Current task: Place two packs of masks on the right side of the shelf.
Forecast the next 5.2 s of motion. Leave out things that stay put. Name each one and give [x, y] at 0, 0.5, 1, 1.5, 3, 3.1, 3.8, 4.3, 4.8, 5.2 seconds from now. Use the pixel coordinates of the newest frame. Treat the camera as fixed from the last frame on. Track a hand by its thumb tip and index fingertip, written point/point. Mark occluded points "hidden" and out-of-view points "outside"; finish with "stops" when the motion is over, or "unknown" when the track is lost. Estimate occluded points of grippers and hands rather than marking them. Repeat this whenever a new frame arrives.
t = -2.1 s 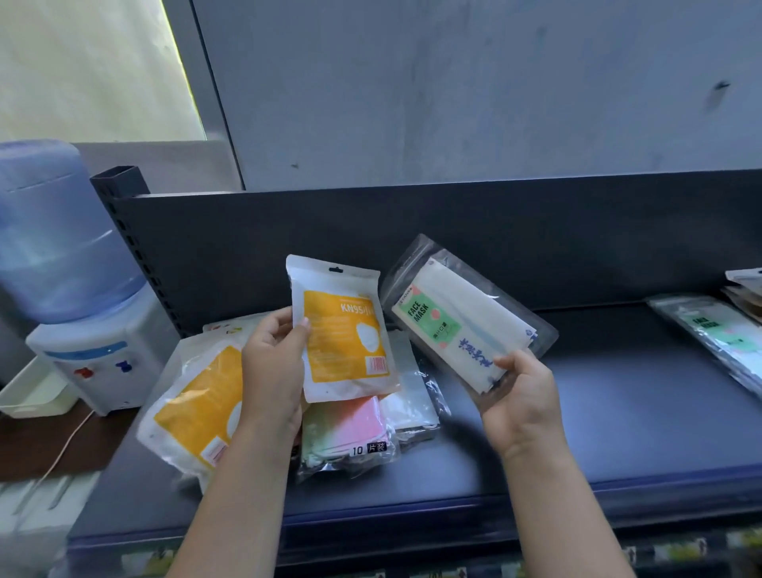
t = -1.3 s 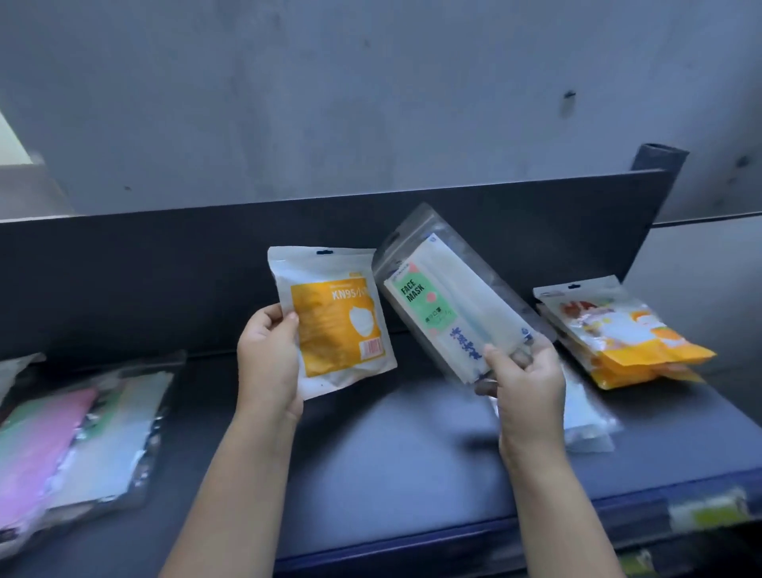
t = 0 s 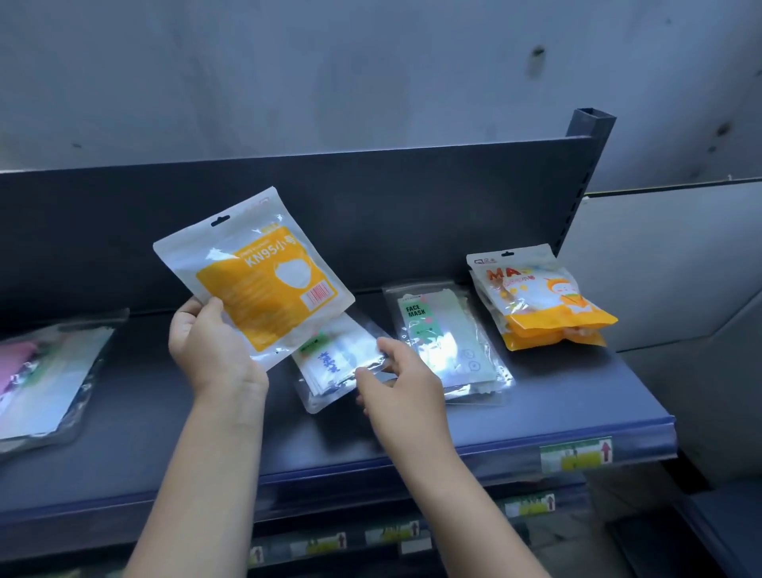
orange and white KN95 mask pack: [256, 280] [288, 266] [328, 260] [336, 260] [354, 253] [358, 255] [469, 242] [576, 258] [546, 273] [547, 271]
clear pack of white masks with green label and blue print: [338, 354] [416, 332] [419, 341] [404, 347] [424, 347] [427, 346] [443, 334] stops
left hand: [219, 304]/[217, 298] [250, 289]/[248, 278] [289, 279]/[288, 271] [299, 277]/[299, 266] [315, 268]/[315, 257] [320, 268]/[320, 257] [437, 268]/[444, 269] [487, 252]/[509, 264] [524, 284]/[511, 277] [525, 281]/[514, 273]
right hand: [363, 371]/[369, 340] [435, 360]/[453, 328] [455, 363]/[459, 343] [424, 374]/[436, 350] [454, 349]/[473, 364] [468, 351]/[476, 373] [472, 272]/[447, 280] [578, 248]/[621, 249] [567, 276]/[583, 273] [563, 273]/[585, 256]

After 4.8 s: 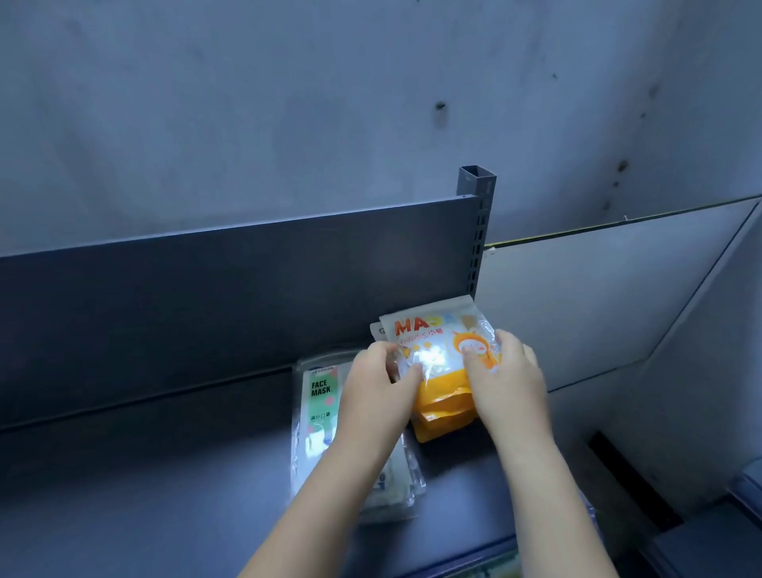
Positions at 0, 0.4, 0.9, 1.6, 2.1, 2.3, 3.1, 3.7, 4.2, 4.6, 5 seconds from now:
orange and white KN95 mask pack: hidden hidden hidden outside outside outside outside outside outside outside [12, 466]
clear pack of green and pink masks: hidden hidden outside outside outside outside outside outside outside [162, 445] [217, 449]
left hand: [419, 361]/[407, 353] [416, 362]/[407, 351] [225, 387]/[218, 356] outside outside outside outside outside outside outside outside
right hand: [468, 346]/[487, 337] [459, 347]/[482, 323] [268, 380]/[306, 336] outside/[28, 422] outside/[2, 444] outside outside outside outside [125, 505]/[134, 463] [204, 493]/[203, 470]

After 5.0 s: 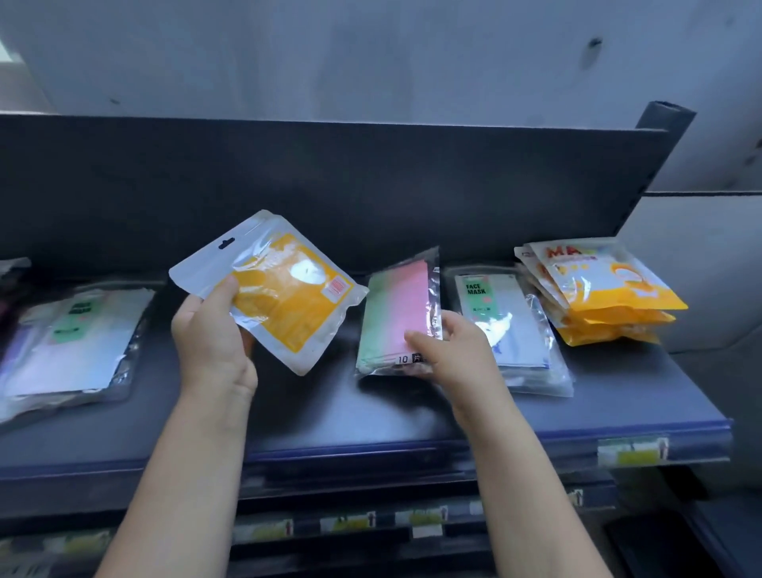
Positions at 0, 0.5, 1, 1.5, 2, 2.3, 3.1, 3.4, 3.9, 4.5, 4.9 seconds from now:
orange and white KN95 mask pack: [274, 290] [277, 266] [395, 255] [586, 264] [590, 275] [583, 272] [606, 262] stops
left hand: [239, 278]/[237, 270] [241, 249]/[239, 240] [370, 221]/[390, 224] [578, 268]/[551, 234] [611, 276]/[602, 260] [604, 273]/[599, 262] [520, 275]/[476, 240] [351, 298]/[313, 258] [246, 317]/[214, 279] [35, 320]/[15, 295] outside
right hand: [411, 340]/[409, 324] [410, 322]/[420, 300] [420, 307]/[427, 271] [663, 253]/[653, 257] [668, 268]/[672, 262] [666, 265]/[664, 260] [541, 269]/[537, 240] [383, 292]/[397, 254] [294, 309]/[325, 272] [120, 348]/[167, 306] outside/[79, 341]

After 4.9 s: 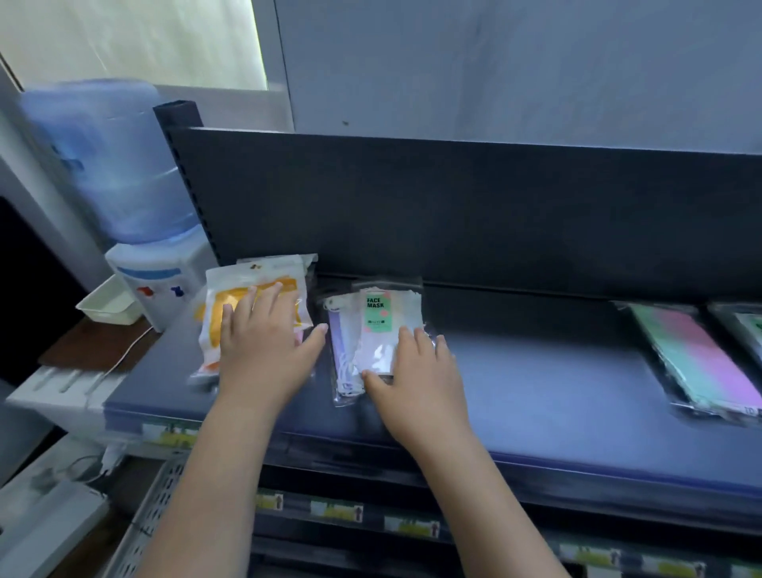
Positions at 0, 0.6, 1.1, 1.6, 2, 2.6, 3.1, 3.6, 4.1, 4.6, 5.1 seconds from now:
orange and white KN95 mask pack: [252, 304] [264, 294] [269, 258] [412, 283] [578, 291] [638, 309] [658, 312] outside outside outside outside
clear pack of pale pink masks with green label: [388, 328] [389, 324] [393, 291] [522, 288] [734, 311] outside outside outside stops
left hand: [320, 328]/[293, 298] [291, 330]/[273, 306] [254, 276]/[247, 273] [405, 275]/[405, 270] [622, 296]/[620, 283] [739, 324]/[715, 315] [755, 315]/[744, 302] outside outside outside outside
right hand: [366, 368]/[401, 334] [365, 372]/[390, 346] [395, 355]/[416, 303] [508, 360]/[563, 312] [752, 385]/outside outside outside outside outside outside outside

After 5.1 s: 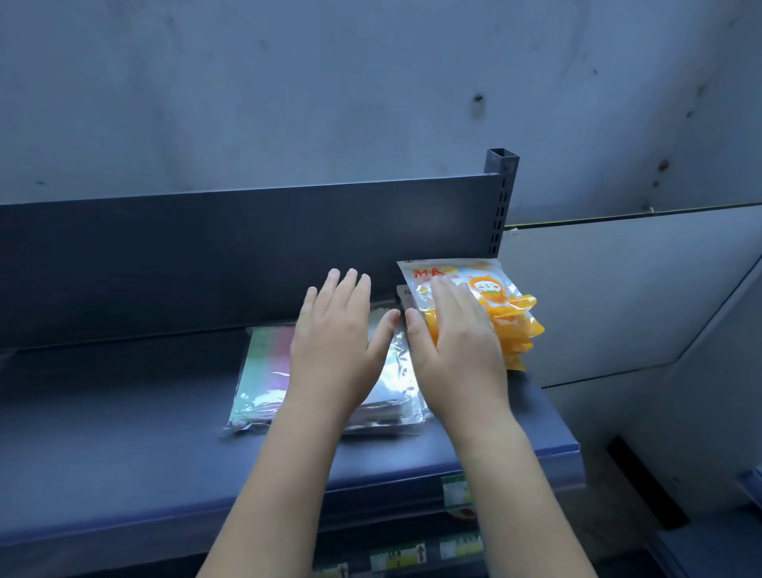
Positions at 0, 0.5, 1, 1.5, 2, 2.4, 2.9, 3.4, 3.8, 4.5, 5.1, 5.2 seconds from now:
orange and white KN95 mask pack: outside outside outside outside outside outside outside outside [8, 340] [154, 354] [102, 374] [104, 369]
clear pack of pink, white and purple masks: outside outside outside outside outside outside outside outside [40, 328] [184, 309] [233, 294] [233, 272]
left hand: [390, 311]/[360, 276] [207, 336]/[192, 304] outside outside outside outside outside outside outside [82, 369]/[74, 350] [41, 389]/[26, 367] [45, 384]/[30, 362]
right hand: [415, 310]/[434, 283] [240, 337]/[265, 299] outside/[55, 332] outside outside outside outside outside [16, 363]/[2, 341] [202, 372]/[185, 338] [240, 341]/[241, 293] [249, 352]/[235, 303]

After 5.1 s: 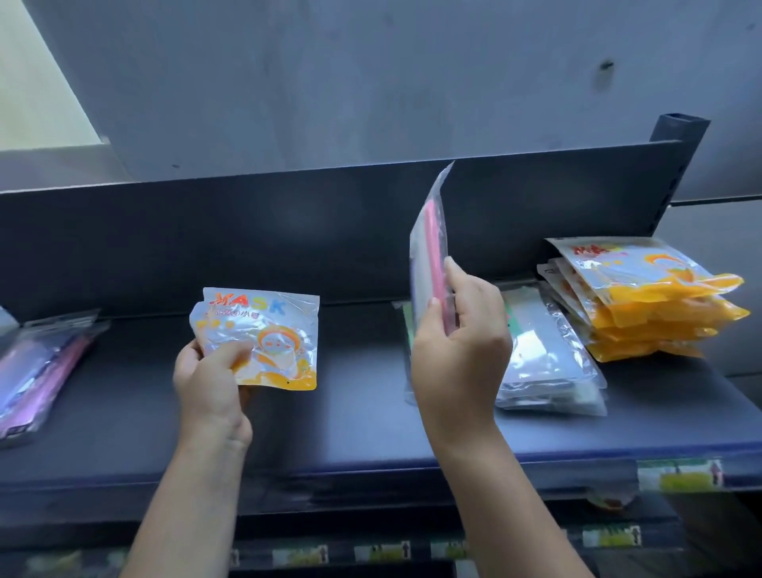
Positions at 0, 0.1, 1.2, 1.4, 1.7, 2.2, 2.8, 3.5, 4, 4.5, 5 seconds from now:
orange and white KN95 mask pack: [258, 338] [261, 334] [312, 322] [308, 323] [306, 330] [306, 319] [329, 325] [358, 316] [510, 255] [642, 247] [634, 262]
clear pack of pink, white and purple masks: [431, 262] [428, 240] [429, 322] [425, 326] [431, 327] [445, 307] [425, 341] [450, 324] [514, 297] stops
left hand: [252, 345]/[235, 324] [256, 340]/[237, 320] [304, 327]/[288, 310] [300, 326]/[285, 311] [299, 332]/[283, 317] [287, 319]/[280, 309] [306, 318]/[304, 315] [321, 302]/[329, 301] [468, 275]/[462, 276] [595, 255]/[579, 262] [577, 257]/[564, 263]
right hand: [448, 307]/[456, 259] [447, 320]/[439, 270] [394, 374]/[412, 359] [419, 365]/[431, 364] [402, 372]/[418, 356] [492, 311]/[486, 321] [438, 368]/[450, 379] [452, 321]/[462, 345] [554, 284]/[554, 259] [724, 255]/[707, 233] [711, 256]/[700, 244]

